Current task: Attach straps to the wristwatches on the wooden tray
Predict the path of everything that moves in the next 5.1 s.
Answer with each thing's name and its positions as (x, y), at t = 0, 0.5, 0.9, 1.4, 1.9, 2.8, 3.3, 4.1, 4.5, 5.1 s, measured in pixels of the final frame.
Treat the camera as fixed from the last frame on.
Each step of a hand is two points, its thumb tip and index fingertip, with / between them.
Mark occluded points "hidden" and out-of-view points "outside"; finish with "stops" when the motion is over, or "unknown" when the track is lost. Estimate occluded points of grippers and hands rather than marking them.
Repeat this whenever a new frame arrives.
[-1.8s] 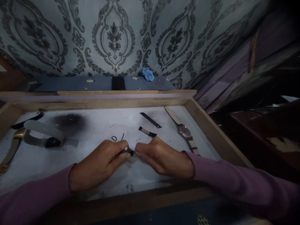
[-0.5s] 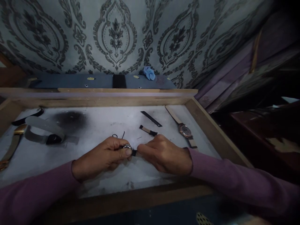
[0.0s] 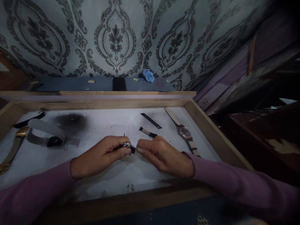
small silver wristwatch with one strap: (127, 146) (127, 144) (127, 143) (118, 120) (113, 116) (134, 140) (140, 134) (142, 132) (142, 136) (137, 131)
thin metal pin tool: hidden (136, 137) (143, 131) (152, 124) (156, 113) hidden hidden hidden hidden hidden
left hand: (133, 149)/(128, 160) (132, 142)/(130, 151) (132, 141)/(127, 150) (127, 123)/(119, 126) (123, 115)/(118, 117) (144, 148)/(143, 149) (140, 141)/(141, 150) (139, 135)/(142, 144) (139, 137)/(138, 145) (134, 136)/(135, 145)
right hand: (138, 151)/(146, 159) (138, 138)/(147, 148) (142, 129)/(145, 138) (150, 115)/(148, 125) (162, 103)/(161, 111) (136, 141)/(139, 140) (140, 138)/(142, 140) (142, 137)/(139, 136) (143, 141)/(135, 139) (144, 133)/(138, 138)

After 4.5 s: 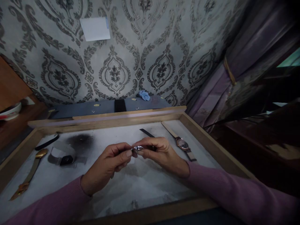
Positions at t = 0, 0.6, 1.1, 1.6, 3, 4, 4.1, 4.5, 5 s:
small silver wristwatch with one strap: (136, 149) (133, 144) (126, 150) (129, 145) (131, 160) (130, 165) stops
short black and tan buckle strap: (144, 146) (144, 146) (144, 146) (144, 146) hidden hidden hidden hidden (151, 155)
thin metal pin tool: hidden hidden (149, 142) (151, 137) hidden hidden hidden hidden (157, 155)
left hand: (134, 150)/(135, 157) (131, 149)/(134, 157) (127, 152)/(122, 162) (128, 148)/(125, 154) (132, 163)/(128, 171) (139, 152)/(140, 154) (140, 151)/(141, 154) (142, 152)/(140, 157) (139, 157)/(138, 161)
right hand: (137, 152)/(132, 152) (138, 145)/(135, 151) (149, 146)/(147, 143) (155, 151)/(155, 150) (143, 154)/(141, 152) (142, 151)/(142, 152) (142, 150)/(142, 152) (140, 149)/(142, 152) (156, 161)/(158, 161)

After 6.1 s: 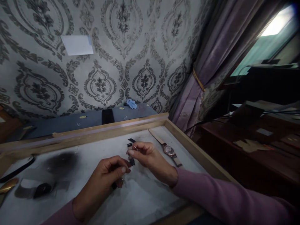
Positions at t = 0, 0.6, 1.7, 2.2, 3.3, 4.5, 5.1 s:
short black and tan buckle strap: (131, 154) (130, 156) (132, 155) (136, 155) (134, 159) (133, 161) (127, 156)
tiny spring bar: (129, 169) (121, 159) (123, 162) (120, 159) hidden hidden hidden
left hand: (129, 166)/(129, 172) (121, 158)/(123, 166) (123, 160)/(123, 168) (121, 157)/(122, 165) (123, 159)/(120, 168) (122, 158)/(123, 162) (120, 155)/(120, 159)
right hand: (127, 151)/(132, 157) (126, 152)/(128, 151) (127, 151)/(129, 153) (129, 148)/(126, 153) (128, 154)/(126, 161) (129, 147)/(132, 156) (128, 159)/(124, 155)

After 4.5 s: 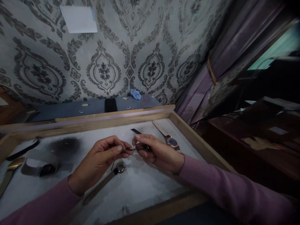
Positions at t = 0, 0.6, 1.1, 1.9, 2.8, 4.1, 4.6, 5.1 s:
short black and tan buckle strap: (137, 149) (131, 144) (130, 146) (129, 146) (127, 151) (127, 153) (128, 149) (127, 148)
left hand: (126, 145)/(127, 149) (124, 143)/(124, 146) (126, 144)/(126, 148) (124, 146)/(126, 151) (124, 148)/(126, 156) (123, 152)/(128, 158) (127, 152)/(128, 154) (122, 151)/(124, 158)
right hand: (134, 135)/(136, 145) (132, 147)/(128, 143) (130, 148)/(127, 147) (131, 142)/(132, 146) (129, 147)/(130, 150) (127, 151)/(128, 154) (130, 146)/(131, 150) (129, 143)/(129, 146)

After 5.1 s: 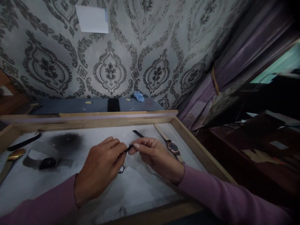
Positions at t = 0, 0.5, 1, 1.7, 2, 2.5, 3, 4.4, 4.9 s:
small silver wristwatch with one strap: (121, 169) (121, 169) (121, 169) (121, 169) (121, 169) (121, 169) (123, 166) (119, 153) (120, 160)
short black and tan buckle strap: (129, 148) (127, 149) (125, 149) (129, 151) (130, 153) (127, 149) (126, 150) hidden (127, 182)
thin metal pin tool: (144, 144) (143, 145) (143, 145) (143, 145) (143, 146) (145, 145) (144, 146) hidden (139, 158)
left hand: (124, 151)/(126, 158) (121, 152)/(121, 159) (121, 151)/(121, 158) (126, 153)/(123, 156) (127, 154)/(124, 155) (119, 158)/(115, 162) (119, 168)/(119, 169) (119, 156)/(120, 151) (130, 173)/(124, 176)
right hand: (133, 143)/(131, 147) (131, 149)/(128, 147) (131, 148)/(130, 147) (130, 149)/(132, 151) (130, 151)/(132, 152) (132, 148)/(134, 149) (130, 151)/(133, 152) unknown

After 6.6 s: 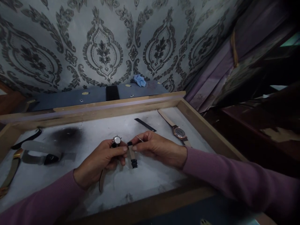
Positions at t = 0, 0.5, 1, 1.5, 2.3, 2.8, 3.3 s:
small silver wristwatch with one strap: (117, 141) (118, 141) (115, 139) (115, 139) (120, 146) (120, 146) (124, 151)
short black and tan buckle strap: (132, 155) (132, 162) (134, 157) (137, 147) (135, 151) (137, 149) (137, 147)
left hand: (130, 147)/(127, 151) (132, 147)/(128, 153) (129, 144)/(123, 155) (126, 142)/(126, 146) (130, 150)/(127, 154) (127, 146)/(125, 153) (129, 152)/(125, 160)
right hand: (130, 149)/(130, 146) (132, 157)/(133, 154) (128, 151)/(128, 151) (130, 145)/(131, 147) (128, 148)/(128, 152) (130, 146)/(130, 148) (132, 146)/(132, 149)

